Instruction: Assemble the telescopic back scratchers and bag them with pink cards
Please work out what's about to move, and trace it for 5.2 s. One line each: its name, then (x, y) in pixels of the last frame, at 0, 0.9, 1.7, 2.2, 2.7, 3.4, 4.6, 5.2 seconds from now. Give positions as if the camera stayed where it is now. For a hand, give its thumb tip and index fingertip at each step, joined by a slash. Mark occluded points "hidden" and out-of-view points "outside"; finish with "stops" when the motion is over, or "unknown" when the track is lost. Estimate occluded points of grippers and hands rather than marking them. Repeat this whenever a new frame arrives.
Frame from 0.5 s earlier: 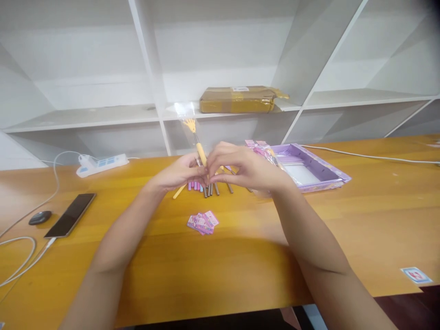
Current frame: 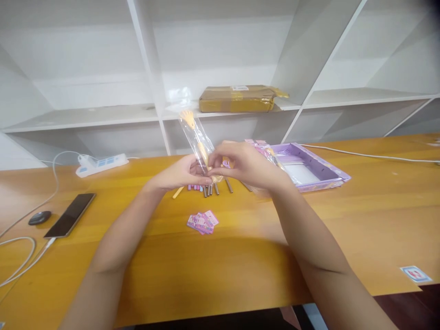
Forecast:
yellow telescopic back scratcher: (199, 144) (201, 155) (201, 208) (198, 223) (200, 224) (203, 225) stops
clear plastic bag: (194, 135) (197, 143) (199, 201) (197, 215) (199, 219) (202, 219) stops
pink label card: (211, 218) (211, 218) (211, 218) (214, 203) (216, 191) (210, 157) (199, 172) (199, 177)
left hand: (212, 183)/(214, 168) (210, 187)/(214, 178) (194, 178)/(195, 172) (199, 176)/(199, 172) (199, 166)/(202, 162) (200, 172)/(205, 155) (199, 159)/(204, 156) (199, 156)/(204, 154)
right hand: (208, 173)/(213, 170) (213, 187)/(220, 191) (197, 210)/(198, 208) unknown

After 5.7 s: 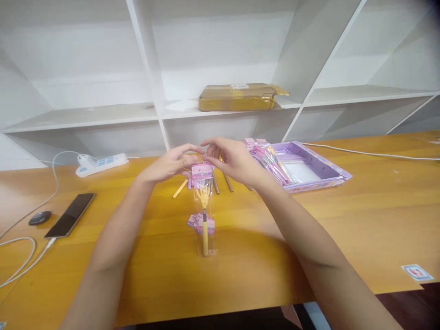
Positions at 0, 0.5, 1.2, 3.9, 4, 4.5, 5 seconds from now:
yellow telescopic back scratcher: (205, 221) (203, 215) (202, 218) (277, 166) stops
clear plastic bag: (205, 214) (203, 210) (202, 210) (275, 164) stops
pink label card: (201, 171) (199, 168) (200, 167) (262, 142) stops
left hand: (200, 161)/(205, 154) (201, 177)/(203, 169) (202, 171)/(203, 170) (188, 151)/(191, 150) (188, 152)/(190, 151) (185, 167)/(185, 166) (183, 196)/(173, 191)
right hand: (204, 159)/(200, 150) (203, 168)/(203, 170) (198, 170)/(201, 165) (273, 157)/(271, 151) (274, 154)/(273, 147) (244, 148)/(238, 150) (224, 176)/(228, 174)

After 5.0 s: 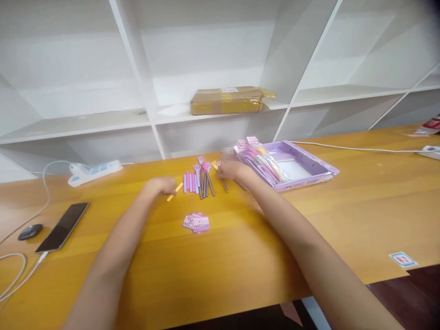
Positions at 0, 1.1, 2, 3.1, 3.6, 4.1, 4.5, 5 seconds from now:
yellow handle sleeve: (175, 192) (179, 173) (188, 177) (181, 157) (169, 156) (170, 160) (171, 161) (185, 166)
telescopic rod with yellow claw: (221, 178) (207, 144) (211, 144) (214, 140) (203, 143) (203, 152) (202, 154) (201, 163)
left hand: (180, 200)/(169, 195) (180, 181)/(174, 179) (188, 184)/(182, 188) (186, 158)/(189, 153) (172, 156)/(176, 155) (175, 162)/(168, 171) (176, 162)/(169, 172) (191, 169)/(184, 175)
right hand: (219, 178)/(223, 176) (223, 153)/(226, 156) (217, 137)/(217, 145) (219, 131)/(212, 142) (230, 124)/(227, 122) (229, 129)/(235, 147) (230, 129)/(237, 148) (215, 143)/(227, 160)

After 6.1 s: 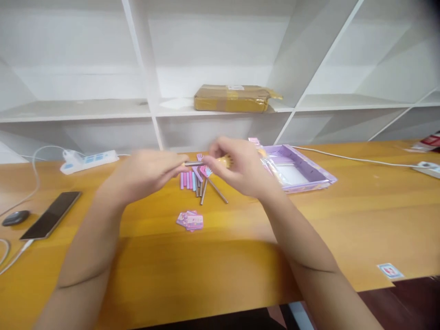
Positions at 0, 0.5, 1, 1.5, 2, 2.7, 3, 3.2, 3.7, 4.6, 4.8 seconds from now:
yellow handle sleeve: (183, 165) (179, 163) (179, 163) (168, 154) (104, 134) (94, 135) (100, 134) (129, 139) (144, 144) (169, 154) (156, 151)
telescopic rod with yellow claw: (205, 163) (201, 159) (197, 161) (197, 154) (215, 128) (214, 124) (212, 126) (200, 132) (189, 161) (193, 155) (196, 151)
left hand: (186, 170)/(188, 172) (181, 166)/(176, 173) (176, 165)/(168, 173) (159, 156)/(156, 165) (93, 141)/(90, 146) (90, 138)/(83, 145) (96, 139)/(91, 146) (119, 141)/(121, 150) (161, 163)/(164, 170) (155, 156)/(159, 164) (141, 154)/(144, 163)
right hand: (205, 158)/(218, 164) (211, 164)/(207, 161) (205, 159)/(220, 166) (219, 149)/(228, 161) (322, 115)/(309, 131) (330, 111)/(319, 123) unknown

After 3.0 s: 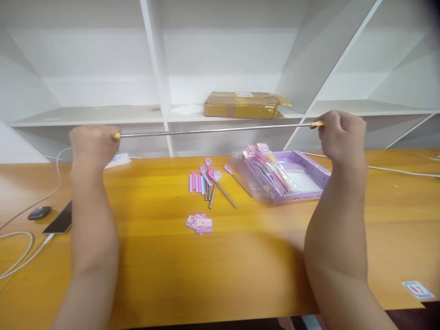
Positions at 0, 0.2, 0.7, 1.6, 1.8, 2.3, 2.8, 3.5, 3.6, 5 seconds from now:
yellow handle sleeve: (117, 136) (143, 141) (156, 146) (179, 156) (167, 153) (133, 148) (137, 146) (141, 144) (143, 143) (184, 160)
telescopic rod with yellow claw: (221, 130) (211, 136) (198, 163) (203, 157) (207, 154) (213, 147) (233, 141) (221, 140) (221, 139) (206, 160)
left hand: (113, 140)/(109, 146) (133, 143)/(134, 150) (171, 164)/(174, 171) (166, 158)/(169, 166) (153, 155)/(155, 163) (121, 154)/(117, 155) unknown

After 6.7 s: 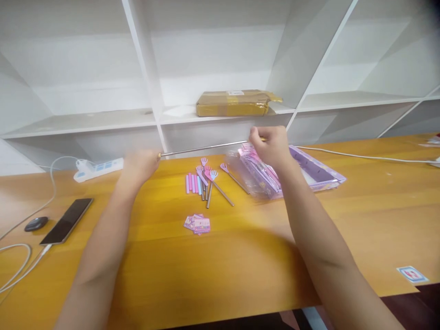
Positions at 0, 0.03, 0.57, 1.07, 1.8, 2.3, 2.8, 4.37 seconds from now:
yellow handle sleeve: (159, 155) (160, 155) (184, 169) (185, 170) (182, 168) (174, 169) (174, 168) (208, 173)
telescopic rod with yellow claw: (206, 148) (205, 149) (197, 169) (199, 169) (200, 166) (190, 164) (191, 163) (223, 142)
clear plastic bag: hidden hidden hidden hidden hidden (242, 173) (242, 172) (168, 177)
left hand: (151, 158)/(154, 164) (153, 159)/(155, 165) (172, 169)/(174, 176) (175, 169)/(175, 177) (180, 170)/(175, 178) (177, 170)/(170, 179) (177, 169)/(173, 169) (210, 164)/(212, 171)
right hand: (249, 130)/(265, 145) (244, 132)/(260, 147) (206, 161)/(217, 175) (209, 163)/(220, 173) (211, 157)/(219, 168) (235, 168)/(241, 166) (238, 164)/(243, 164) (220, 134)/(219, 148)

